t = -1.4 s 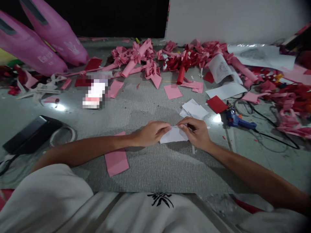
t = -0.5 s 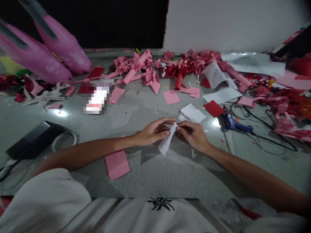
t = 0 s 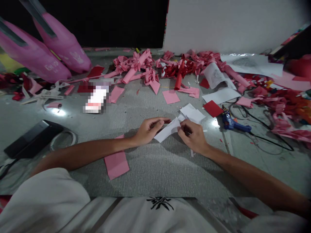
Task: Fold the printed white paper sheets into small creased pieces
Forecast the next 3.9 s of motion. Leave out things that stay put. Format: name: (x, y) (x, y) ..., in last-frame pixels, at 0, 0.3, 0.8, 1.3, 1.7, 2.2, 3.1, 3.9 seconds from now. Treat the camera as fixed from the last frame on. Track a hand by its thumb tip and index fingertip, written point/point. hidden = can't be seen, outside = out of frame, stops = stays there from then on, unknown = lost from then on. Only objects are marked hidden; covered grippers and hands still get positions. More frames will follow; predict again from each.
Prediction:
printed white paper sheet: (168, 130) (170, 130) (174, 133) (170, 123) (172, 130) (174, 128) (169, 129) (170, 143)
left hand: (164, 121)/(171, 122) (167, 124)/(169, 124) (169, 123)/(161, 133) (162, 115)/(160, 123) (169, 123)/(166, 129) (170, 123)/(167, 132) (158, 135)/(161, 131) (162, 156)/(171, 139)
right hand: (179, 128)/(182, 132) (179, 127)/(180, 124) (182, 123)/(181, 126) (183, 122)/(181, 119) (180, 123)/(182, 128) (184, 120)/(183, 125) (179, 124)/(182, 126) (175, 132)/(178, 134)

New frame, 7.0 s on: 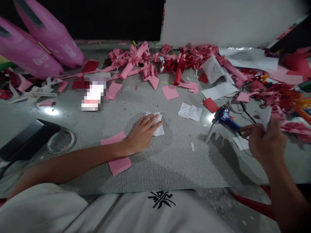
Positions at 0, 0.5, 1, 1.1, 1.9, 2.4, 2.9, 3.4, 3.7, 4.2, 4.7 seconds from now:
printed white paper sheet: (156, 124) (162, 121) (158, 122) (158, 123) (166, 132) (166, 132) (166, 132) (166, 132) (168, 129) (161, 132) (172, 138)
small white paper slip: (266, 118) (177, 135) (175, 135) (175, 135) hidden hidden hidden hidden hidden hidden hidden
small white paper piece: (242, 143) (242, 143) (242, 143) (239, 142) (190, 118) (191, 115) (190, 118) (190, 118) (190, 118) (190, 118) hidden
left hand: (149, 131)/(162, 122) (166, 152)/(176, 144) (165, 141)/(168, 141) (165, 138)/(165, 137) (182, 112)/(183, 108) (182, 117)/(187, 114) (183, 117)/(187, 108) (183, 116)/(182, 109) (167, 121)/(166, 115) (161, 131)/(160, 129) (165, 133)/(156, 138)
right hand: (252, 126)/(249, 121) (181, 140)/(175, 134) (238, 148)/(229, 141) (237, 148)/(232, 133) (193, 108)/(191, 109) (218, 107)/(213, 103) unknown

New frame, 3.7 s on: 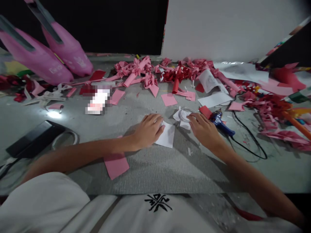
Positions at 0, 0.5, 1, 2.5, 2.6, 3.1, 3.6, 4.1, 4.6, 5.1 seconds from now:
printed white paper sheet: (164, 134) (158, 136) (168, 142) (167, 148) (178, 144) (168, 142) (164, 137) (162, 135) stops
left hand: (164, 127)/(164, 121) (158, 136)/(158, 134) (161, 137)/(153, 142) (164, 137)/(167, 127) (164, 134)/(166, 127) (170, 149)/(169, 121) (157, 130)/(161, 127) (161, 138)/(163, 129) stops
right hand: (192, 124)/(185, 119) (163, 137)/(158, 128) (172, 132)/(170, 135) (171, 136)/(174, 133) (173, 135)/(174, 134) (172, 136)/(167, 133) (175, 132)/(168, 130) (167, 147)/(163, 128) (167, 145)/(163, 128) (168, 143)/(164, 128)

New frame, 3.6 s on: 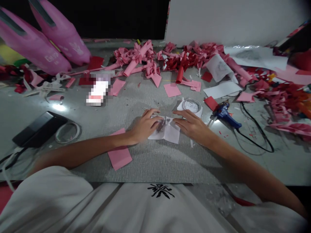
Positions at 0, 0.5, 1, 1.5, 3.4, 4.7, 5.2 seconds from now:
printed white paper sheet: (166, 129) (165, 129) (164, 129) (165, 127) (177, 124) (167, 129) (168, 128)
printed white paper square: hidden hidden hidden hidden (154, 119) (145, 113) (148, 115)
left hand: (159, 122)/(163, 120) (163, 131)/(165, 122) (163, 131)/(167, 120) (163, 131)/(165, 119) (160, 131)/(165, 125) (159, 131)/(164, 123) (163, 136)/(165, 122)
right hand: (177, 125)/(171, 122) (169, 140)/(165, 120) (169, 137)/(166, 120) (170, 135)/(166, 120) (172, 136)/(168, 126) unknown

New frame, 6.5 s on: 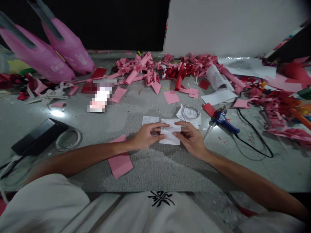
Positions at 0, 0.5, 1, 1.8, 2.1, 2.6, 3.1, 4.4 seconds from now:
printed white paper sheet: (171, 131) (173, 132) (170, 129) (172, 140) (169, 144) (172, 139) (185, 125) (167, 138)
left hand: (168, 136)/(170, 125) (168, 131)/(166, 132) (167, 131)/(164, 130) (170, 141)/(165, 143) (169, 140)/(156, 145) (167, 137)/(163, 146) (163, 128)/(163, 136) (167, 132)/(171, 129)
right hand: (174, 134)/(173, 124) (176, 130)/(173, 129) (172, 131)/(173, 130) (172, 134)/(171, 138) (172, 139)/(172, 145) (176, 133)/(174, 138) (192, 121)/(188, 126) (173, 131)/(172, 136)

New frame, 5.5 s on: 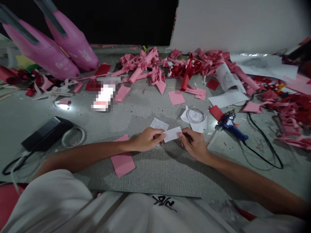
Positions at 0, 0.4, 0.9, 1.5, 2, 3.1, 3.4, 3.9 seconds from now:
printed white paper sheet: (173, 134) (173, 134) (173, 134) (170, 143) (170, 136) (168, 135) stops
left hand: (167, 136)/(166, 142) (168, 135)/(167, 142) (168, 134)/(167, 138) (171, 148)/(177, 135) (169, 141)/(170, 131) (163, 136)/(168, 132) stops
right hand: (179, 134)/(180, 138) (180, 132)/(179, 134) (181, 131)/(182, 131) (177, 140)/(175, 142) (183, 137)/(178, 138) (175, 141)/(169, 132) stops

